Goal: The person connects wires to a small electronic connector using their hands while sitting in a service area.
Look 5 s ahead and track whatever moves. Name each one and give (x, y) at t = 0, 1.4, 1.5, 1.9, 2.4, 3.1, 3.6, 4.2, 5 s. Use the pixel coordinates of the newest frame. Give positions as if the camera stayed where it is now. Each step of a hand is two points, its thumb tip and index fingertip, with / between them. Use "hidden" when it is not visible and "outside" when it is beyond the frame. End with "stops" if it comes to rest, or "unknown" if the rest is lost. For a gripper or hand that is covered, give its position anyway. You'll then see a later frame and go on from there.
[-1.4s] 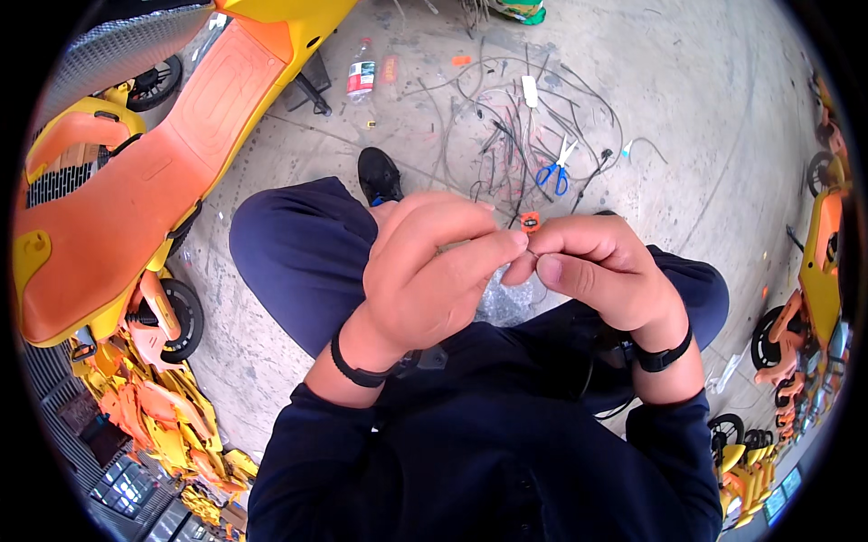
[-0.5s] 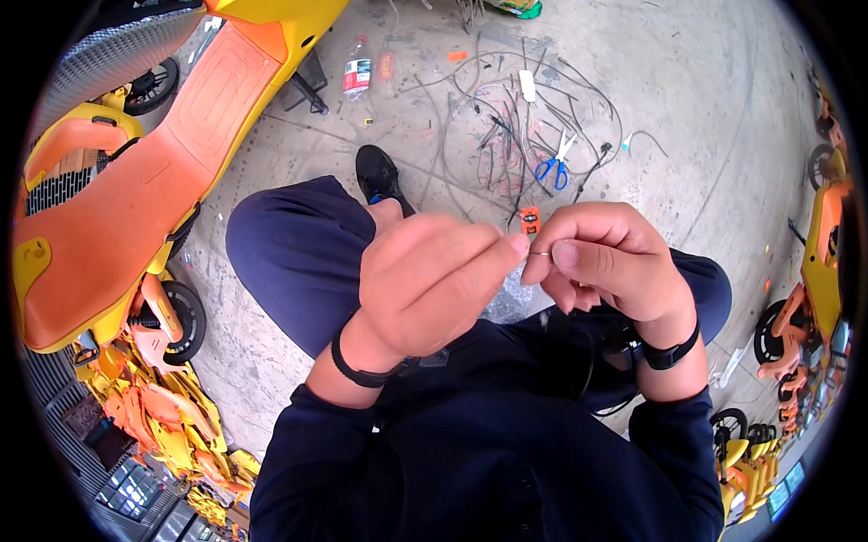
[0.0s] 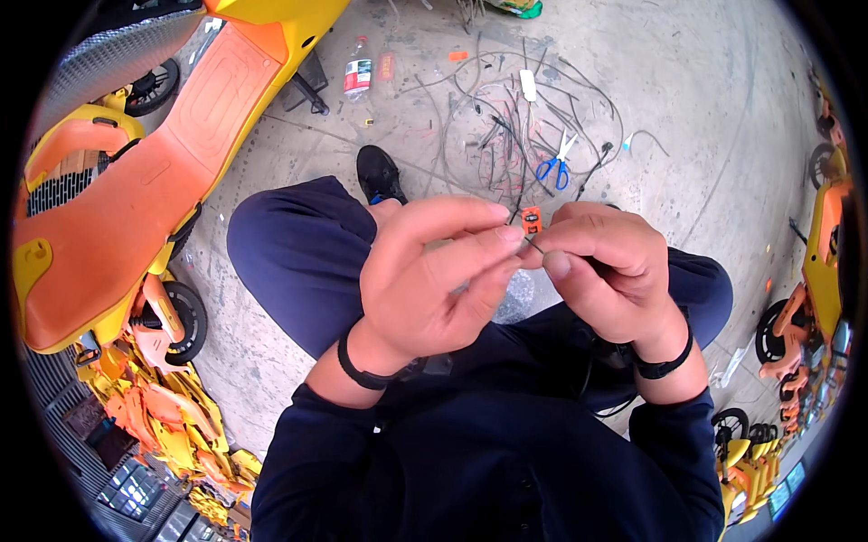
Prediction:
short thin black wire: (534, 245) (516, 228) (517, 229) (516, 234) (515, 240) (517, 251) (524, 255) (535, 262) (530, 236)
left hand: (512, 256)/(515, 229) (502, 242)/(497, 231) (502, 245)/(493, 239) (489, 249)/(489, 248) (488, 246)/(493, 239) (498, 262)/(489, 256) (497, 265)/(491, 261) (510, 261)/(519, 244) (509, 237)/(522, 223)
right hand: (553, 262)/(528, 258) (532, 248)/(528, 227) (528, 253)/(529, 231) (527, 257)/(531, 244) (535, 254)/(530, 243) (537, 267)/(533, 260) (535, 271)/(529, 270) (547, 279)/(527, 292) (536, 248)/(546, 246)

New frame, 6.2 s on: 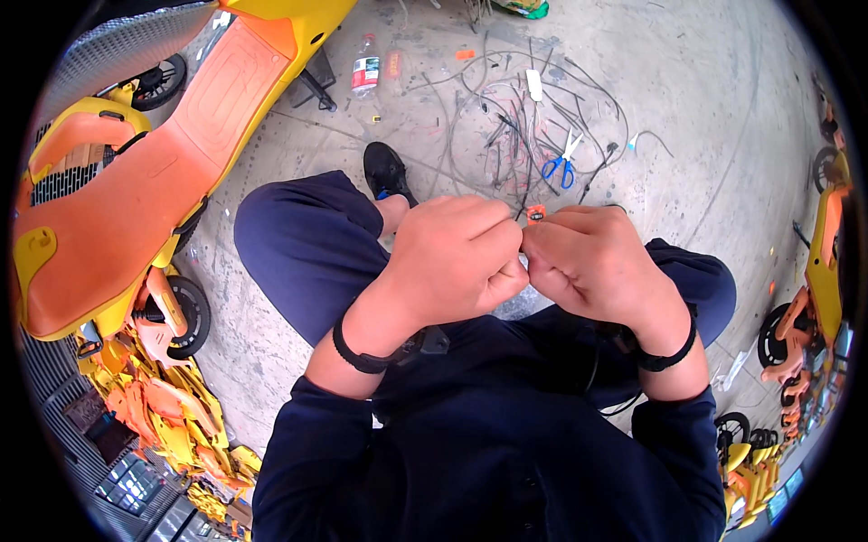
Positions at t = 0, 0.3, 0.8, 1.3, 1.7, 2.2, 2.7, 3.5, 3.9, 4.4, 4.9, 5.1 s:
short thin black wire: (532, 234) (531, 236) (541, 257) (538, 263) (545, 231) (535, 228) (534, 235) (535, 237) (540, 243) (532, 232) (531, 226) (528, 221)
left hand: (497, 249)/(494, 247) (508, 236)/(513, 229) (512, 247)/(524, 233) (522, 252)/(527, 232) (525, 242)/(533, 214) (512, 227)/(523, 216) (516, 236)/(524, 223) (518, 240)/(522, 229) (517, 244)/(519, 233) (516, 236)/(523, 222) (512, 236)/(516, 221) (509, 228)/(518, 215)
right hand: (536, 264)/(543, 252) (545, 258)/(541, 255) (553, 261)/(531, 291) (555, 273)/(534, 282) (554, 243)/(548, 233) (546, 246)/(550, 239) (549, 250)/(546, 242) (553, 253)/(552, 249) (559, 259)/(555, 257) (549, 248)/(548, 245) (549, 241)/(547, 233) (543, 240)/(548, 227)

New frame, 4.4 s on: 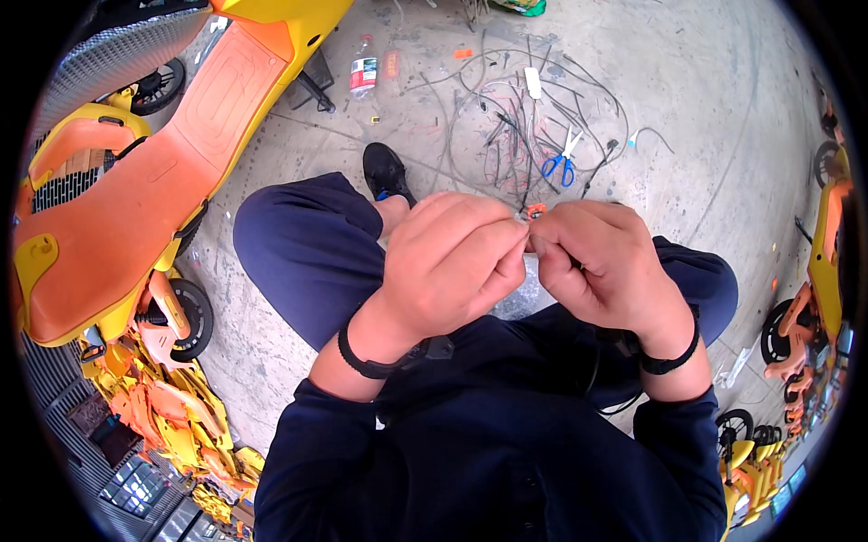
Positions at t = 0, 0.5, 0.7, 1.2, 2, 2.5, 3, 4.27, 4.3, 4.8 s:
short thin black wire: (529, 233) (528, 226) (525, 221) (521, 228) (533, 240) (536, 262) (539, 214) (538, 232) (538, 235) (534, 248)
left hand: (513, 237)/(519, 223) (509, 236)/(512, 221) (506, 228)/(515, 216) (500, 238)/(500, 232) (506, 241)/(505, 229) (507, 263)/(514, 245) (520, 222)/(526, 198) (509, 234)/(523, 214) (508, 236)/(523, 216) (513, 241)/(522, 229)
right hand: (546, 248)/(545, 246) (546, 241)/(544, 234) (540, 240)/(545, 228) (532, 248)/(541, 238) (557, 252)/(533, 249) (554, 275)/(531, 279) (545, 229)/(541, 213) (557, 237)/(543, 238) (556, 238)/(541, 242) (553, 261)/(534, 261)

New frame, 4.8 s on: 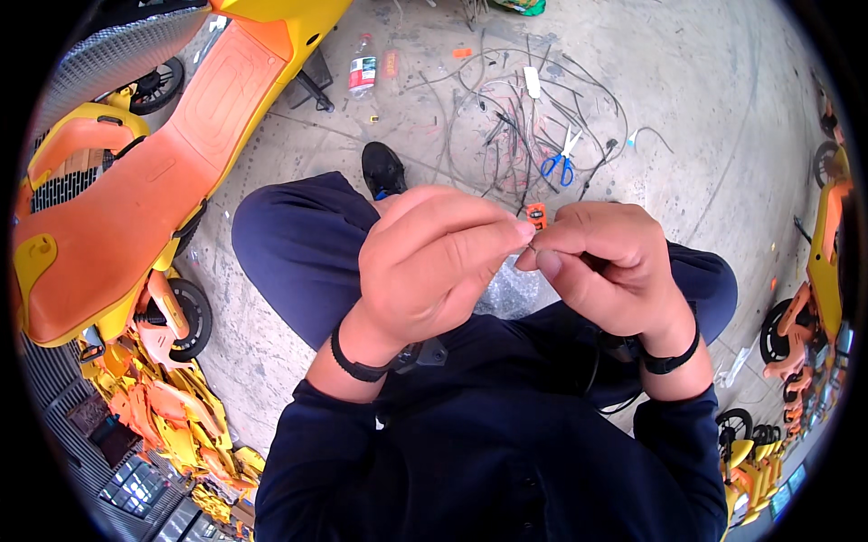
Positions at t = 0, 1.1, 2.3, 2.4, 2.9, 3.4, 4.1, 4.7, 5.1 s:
short thin black wire: (533, 248) (529, 224) (526, 227) (525, 226) (519, 239) (539, 228) (535, 234) (531, 215) (530, 218)
left hand: (512, 241)/(520, 229) (514, 222)/(530, 201) (516, 224)/(533, 205) (517, 225)/(530, 205) (510, 227)/(519, 206) (534, 245)/(531, 201) (511, 216)/(507, 191) (510, 223)/(522, 198) (501, 236)/(515, 219)
right hand: (551, 261)/(533, 261) (545, 243)/(540, 227) (542, 246)/(537, 228) (540, 245)/(534, 228) (536, 254)/(529, 235) (558, 242)/(549, 239) (549, 255)/(532, 257) (538, 231)/(548, 227) (537, 240)/(548, 241)

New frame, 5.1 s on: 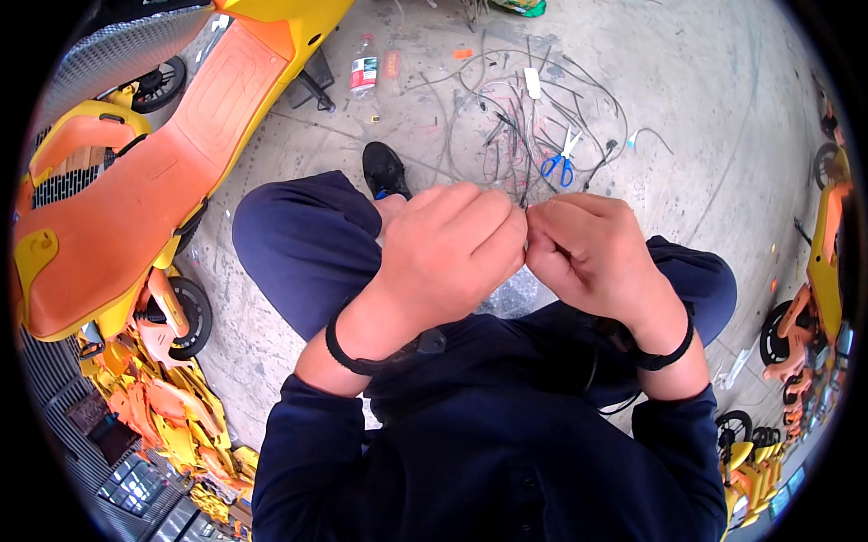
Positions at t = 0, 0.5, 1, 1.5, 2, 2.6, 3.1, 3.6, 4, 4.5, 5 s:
short thin black wire: (528, 215) (527, 219) (527, 222) (526, 225) (524, 231) (521, 237) (538, 230) (527, 226) (563, 181) (548, 185) (534, 195)
left hand: (499, 233)/(514, 216) (501, 234)/(513, 220) (491, 238)/(505, 227) (497, 240)/(508, 223) (499, 244)/(506, 232) (481, 219)/(489, 212) (518, 240)/(525, 218) (517, 223)/(523, 200) (475, 220)/(492, 220) (526, 196)/(544, 178) (515, 203)/(531, 196)
right hand: (536, 238)/(546, 238) (541, 247)/(544, 246) (539, 248)/(543, 243) (546, 250)/(540, 245) (541, 248)/(550, 247) (542, 255)/(539, 250) (561, 247)/(548, 246) (527, 246)/(531, 224) (559, 203)/(549, 193) (539, 210)/(542, 195) (594, 205)/(576, 200)

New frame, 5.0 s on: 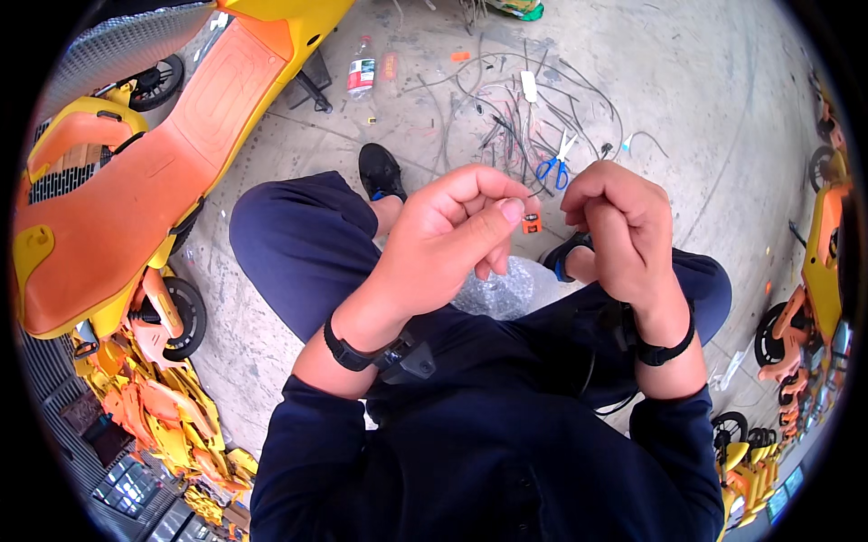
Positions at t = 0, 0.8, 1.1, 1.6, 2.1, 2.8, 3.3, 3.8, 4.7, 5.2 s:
short thin black wire: (533, 195) (530, 195) (540, 196) (546, 203) (547, 205) (531, 208) (541, 211) (537, 213) (541, 213) (538, 201)
left hand: (514, 202)/(530, 196) (519, 211)/(521, 198) (518, 214)/(527, 201) (511, 217)/(534, 193) (521, 225)/(533, 207) (499, 219)/(521, 200) (512, 224)/(528, 207) (515, 222)/(524, 208) (494, 215)/(506, 204) (521, 215)/(522, 208)
right hand: (592, 206)/(574, 201) (537, 198)/(544, 184) (548, 205)/(554, 194) (546, 215)/(547, 211) (549, 210)/(555, 217) (566, 220)/(569, 223) (550, 219)/(551, 210) (552, 217)/(554, 215) (549, 217)/(549, 204) (549, 209)/(548, 192)

